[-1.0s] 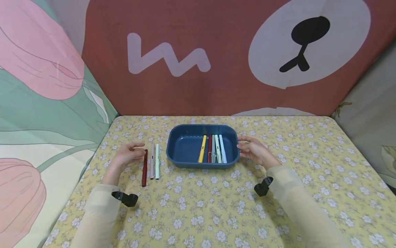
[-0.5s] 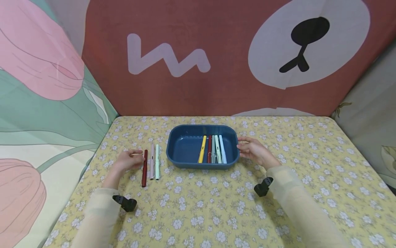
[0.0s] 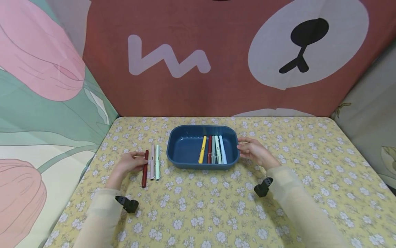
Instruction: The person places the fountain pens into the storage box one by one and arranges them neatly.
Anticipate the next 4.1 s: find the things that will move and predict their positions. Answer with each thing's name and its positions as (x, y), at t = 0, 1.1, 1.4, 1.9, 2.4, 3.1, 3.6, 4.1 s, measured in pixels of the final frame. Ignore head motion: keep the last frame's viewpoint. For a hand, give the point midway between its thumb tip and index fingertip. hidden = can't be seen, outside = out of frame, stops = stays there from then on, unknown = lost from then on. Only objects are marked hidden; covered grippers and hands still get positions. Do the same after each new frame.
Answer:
dark red fountain pen: (145, 169) (144, 168) (143, 164) (146, 155) (156, 146) (174, 142) (182, 142) (186, 141)
left hand: (147, 158) (147, 158) (146, 152) (147, 142) (155, 133) (175, 131) (182, 131) (186, 132)

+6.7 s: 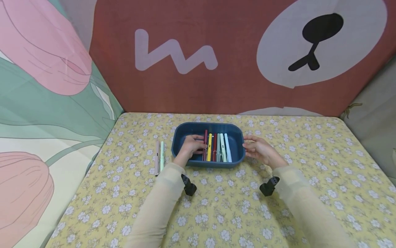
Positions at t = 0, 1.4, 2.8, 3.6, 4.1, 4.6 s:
left hand: (208, 142) (208, 144) (206, 142) (208, 128) (200, 120) (183, 121)

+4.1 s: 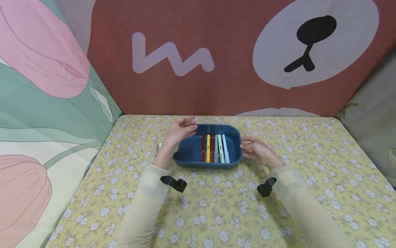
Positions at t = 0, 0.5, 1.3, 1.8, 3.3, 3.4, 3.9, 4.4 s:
left hand: (197, 121) (181, 123) (158, 138) (153, 146) (157, 156) stops

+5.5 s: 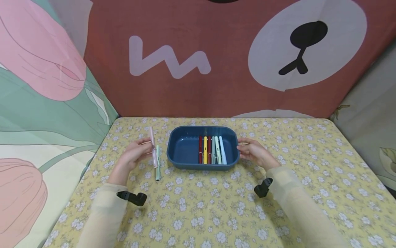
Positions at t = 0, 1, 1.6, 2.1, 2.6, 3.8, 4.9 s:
pale pink fountain pen: (153, 147) (180, 139) (186, 140) (190, 143) (195, 145) (196, 148) (196, 149)
left hand: (154, 142) (181, 134) (190, 134) (192, 139) (197, 140) (199, 146) (199, 148)

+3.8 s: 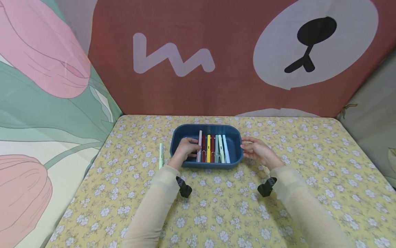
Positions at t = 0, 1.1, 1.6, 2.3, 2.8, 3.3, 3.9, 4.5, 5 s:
left hand: (202, 145) (202, 146) (201, 145) (201, 136) (202, 131) (193, 125) (180, 126) (165, 133) (160, 140)

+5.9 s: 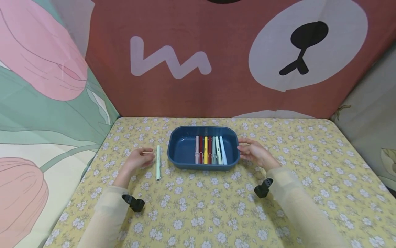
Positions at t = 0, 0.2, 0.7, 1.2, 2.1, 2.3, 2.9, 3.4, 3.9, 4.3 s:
mint green fountain pen: (158, 163) (158, 163) (158, 163) (158, 163) (158, 162) (157, 161) (154, 155) (153, 146) (160, 141) (169, 140)
left hand: (155, 153) (155, 156) (157, 157) (160, 157) (161, 158) (160, 157) (156, 149) (154, 140) (160, 136) (169, 136)

